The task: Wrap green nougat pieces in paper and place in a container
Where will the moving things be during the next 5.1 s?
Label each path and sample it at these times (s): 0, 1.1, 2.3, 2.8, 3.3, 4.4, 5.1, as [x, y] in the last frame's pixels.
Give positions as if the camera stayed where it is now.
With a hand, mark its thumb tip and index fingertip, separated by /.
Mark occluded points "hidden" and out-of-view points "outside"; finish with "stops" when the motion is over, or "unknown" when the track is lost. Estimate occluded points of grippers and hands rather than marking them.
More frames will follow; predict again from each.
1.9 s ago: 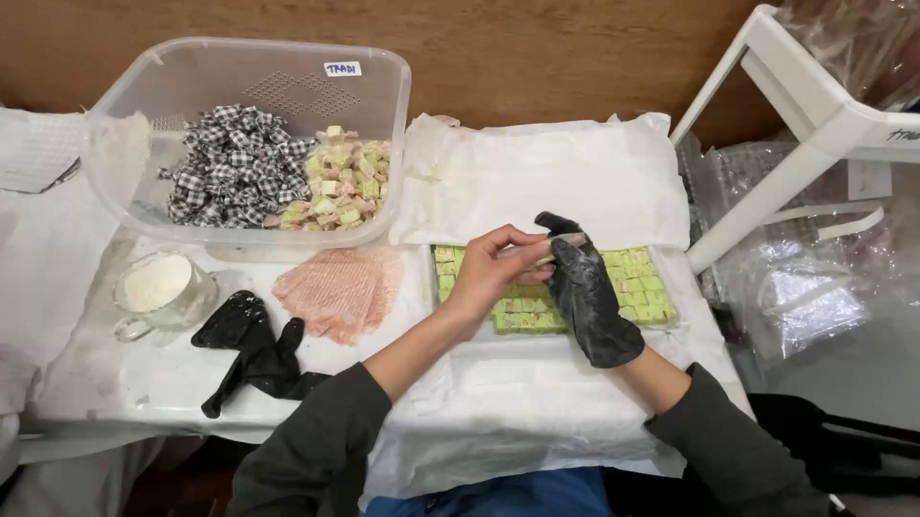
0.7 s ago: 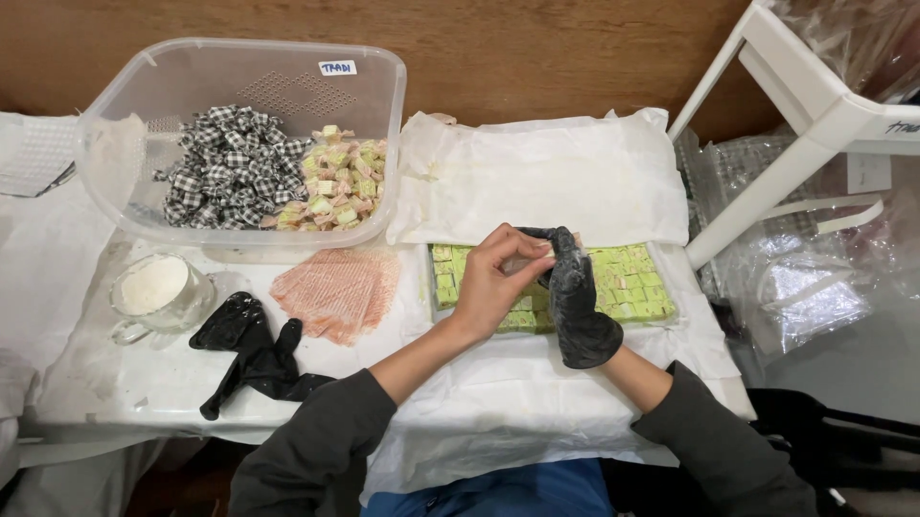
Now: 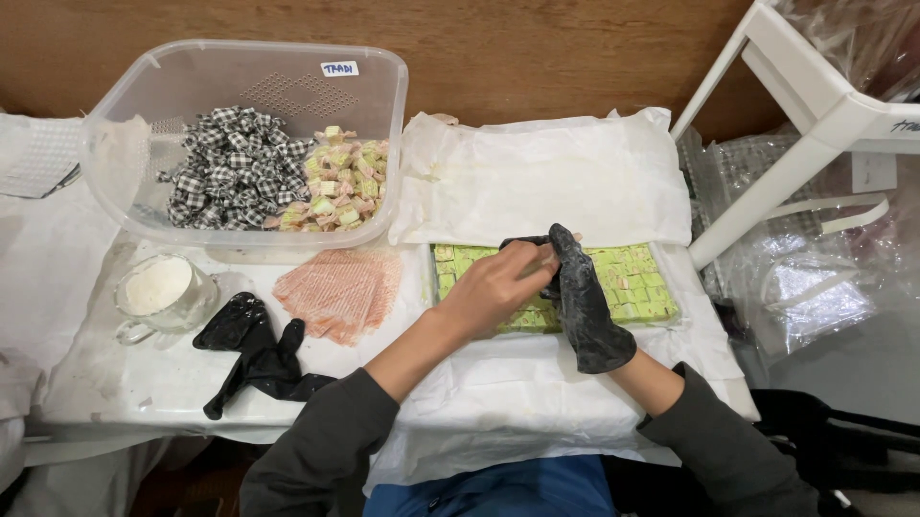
green nougat piece in translucent wrapper: [553, 254] [554, 260] [545, 252] [535, 239] [546, 249] stops
left hand: [541, 272]/[546, 274] [547, 254]/[545, 253] [547, 268]/[542, 255] [538, 250]/[533, 235] [544, 267]/[539, 262] [538, 257]/[530, 264] [550, 271]/[541, 244]
right hand: [565, 237]/[547, 235] [546, 219]/[530, 222] [543, 216]/[550, 200] [548, 228]/[540, 223] [538, 255]/[527, 220] [548, 235]/[526, 223] [579, 225]/[553, 218]

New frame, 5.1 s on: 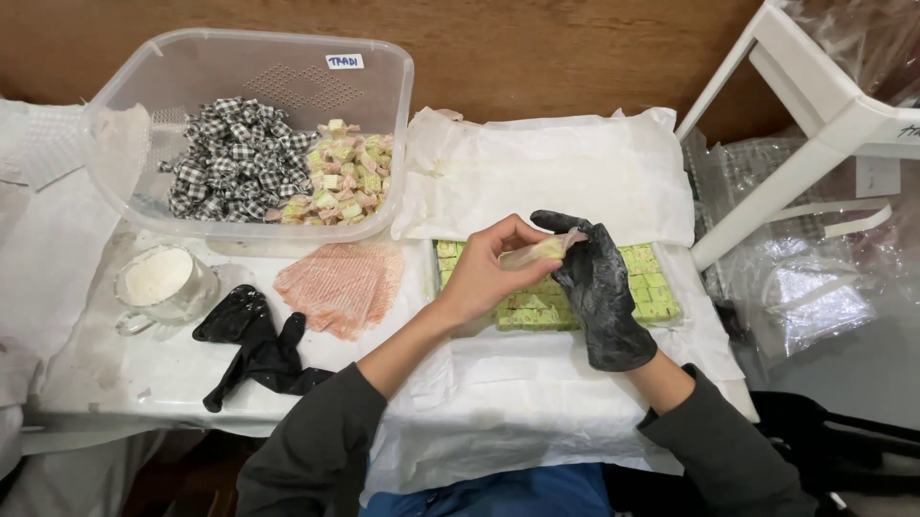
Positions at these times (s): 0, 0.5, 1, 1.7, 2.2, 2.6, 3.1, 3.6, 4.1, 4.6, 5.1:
green nougat piece in translucent wrapper: [549, 248] [542, 242] [533, 239] [535, 228] [552, 234] [549, 234] [551, 230] [552, 234] [547, 234] [549, 236] [542, 265]
left hand: [557, 270]/[547, 243] [552, 264]/[546, 240] [545, 257]/[537, 240] [538, 240]/[531, 231] [545, 247]/[547, 237] [549, 257]/[555, 219] [537, 243]/[551, 224] [543, 244]/[549, 237] [538, 249]/[538, 249] [544, 250]/[536, 233] [549, 261]/[547, 256]
right hand: [585, 224]/[559, 217] [547, 230]/[543, 208] [566, 234]/[564, 220] [545, 231]/[535, 212] [546, 232]/[546, 220] [551, 231]/[544, 215] [555, 250]/[553, 237] [553, 242]/[553, 231] [543, 237]/[542, 222] [549, 238]/[550, 219] [559, 239]/[555, 235]

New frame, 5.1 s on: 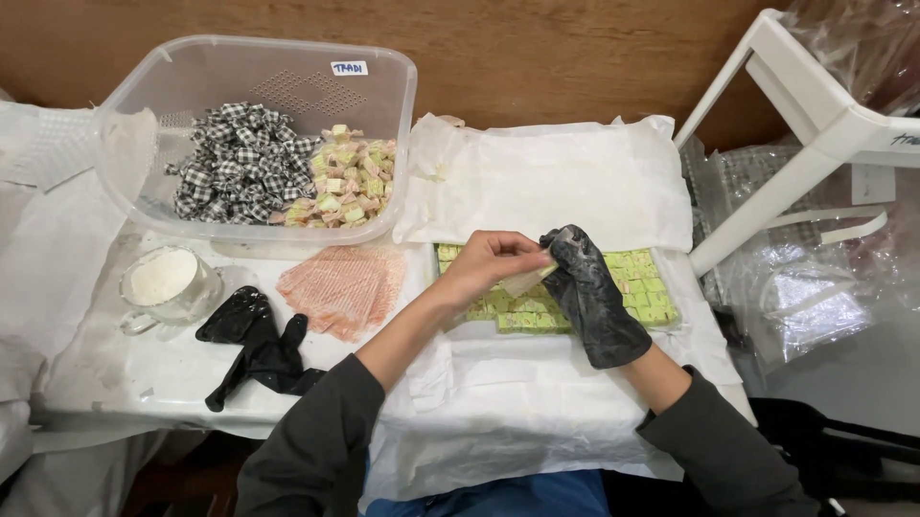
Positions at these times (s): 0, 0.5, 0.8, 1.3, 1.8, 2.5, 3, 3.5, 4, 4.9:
right hand: [559, 243]/[555, 239] [557, 235]/[557, 236] [557, 236]/[556, 239] [550, 234]/[549, 248] [560, 242]/[557, 255] [562, 233]/[556, 251] [564, 236]/[556, 257] [568, 224]/[557, 249] [574, 225]/[561, 254] [581, 227]/[564, 263]

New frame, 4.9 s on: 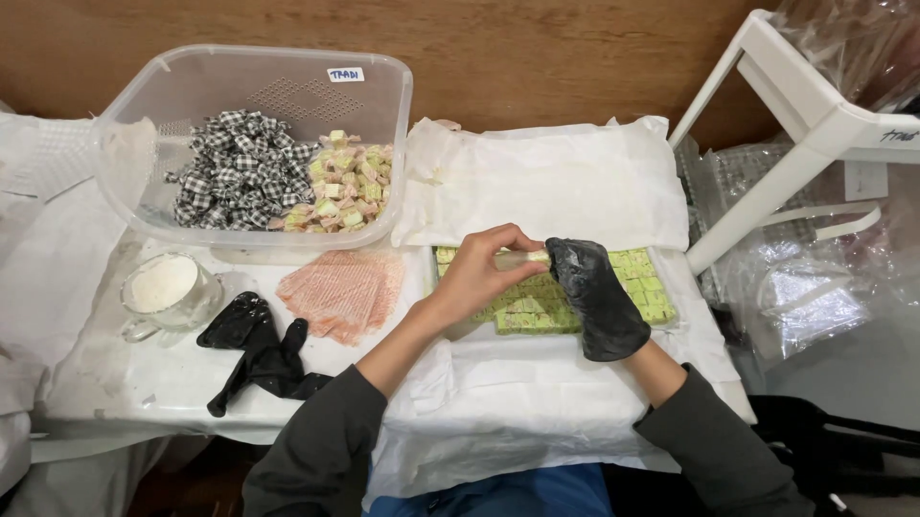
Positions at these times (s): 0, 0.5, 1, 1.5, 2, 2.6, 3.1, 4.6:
left hand: [546, 270]/[540, 254] [547, 273]/[540, 256] [545, 263]/[541, 245] [545, 269]/[542, 251] [545, 268]/[543, 252] [550, 277]/[543, 256] [548, 276]/[544, 251] [529, 236]/[528, 248]
right hand: [578, 227]/[563, 263] [586, 229]/[569, 271] [563, 232]/[565, 274] [547, 263]/[554, 266] [610, 226]/[568, 261] [555, 241]/[553, 263] [560, 230]/[557, 268] [516, 260]/[541, 209]

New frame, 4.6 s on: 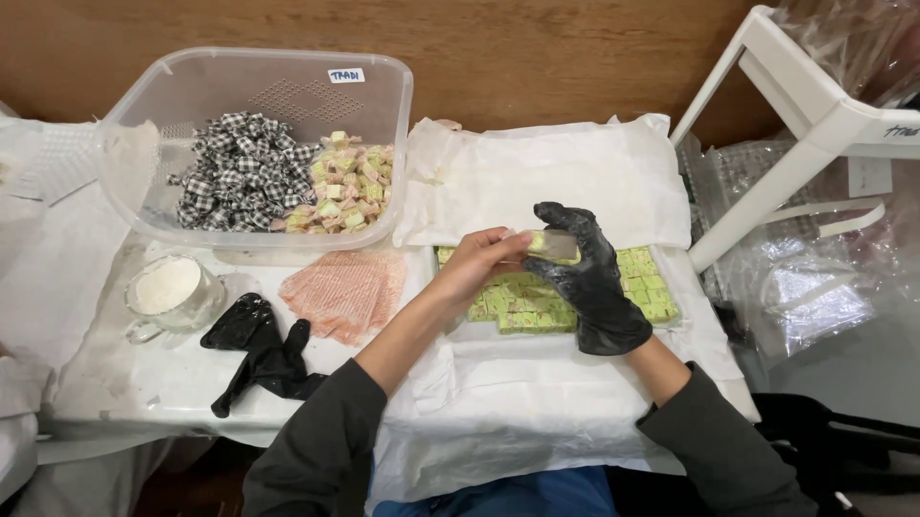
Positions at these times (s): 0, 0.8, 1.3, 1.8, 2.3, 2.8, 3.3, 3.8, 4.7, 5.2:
green nougat piece in translucent wrapper: [538, 243] [534, 247] [531, 231] [533, 234] [533, 238] [536, 234] [534, 225] [528, 226] [528, 232] [528, 240]
left hand: [531, 233]/[530, 246] [527, 243]/[531, 257] [525, 236]/[531, 244] [527, 235]/[530, 246] [543, 258]/[538, 231] [530, 251]/[535, 231] [519, 242]/[526, 231] [517, 241]/[523, 241] [523, 240]/[525, 243] [540, 257]/[529, 229]
right hand: [518, 257]/[543, 207] [526, 254]/[542, 231] [554, 235]/[580, 204] [537, 245]/[547, 229] [555, 228]/[548, 227] [583, 218]/[562, 220] [582, 216]/[561, 221] [555, 215]/[556, 211] [551, 231]/[546, 231] [536, 236]/[543, 226]

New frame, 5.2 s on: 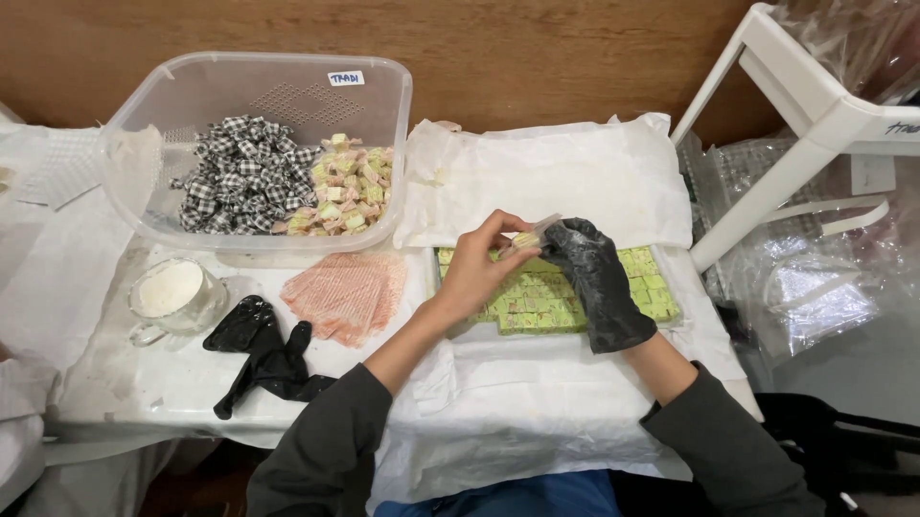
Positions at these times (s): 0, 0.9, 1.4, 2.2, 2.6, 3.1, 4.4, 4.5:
green nougat piece in translucent wrapper: [528, 240] [527, 236] [517, 223] [545, 248] [548, 250] [548, 262] [551, 249] [551, 248]
left hand: [539, 258]/[528, 229] [533, 248]/[530, 241] [517, 230]/[512, 225] [535, 244]/[540, 235] [543, 255]/[540, 242] [547, 255]/[549, 253] [550, 264]/[549, 247] [550, 265]/[549, 243]
right hand: [536, 236]/[543, 226] [538, 252]/[544, 232] [534, 230]/[541, 206] [529, 244]/[533, 218] [541, 240]/[540, 223] [555, 240]/[546, 231] [561, 248]/[553, 236] [563, 248]/[546, 237]

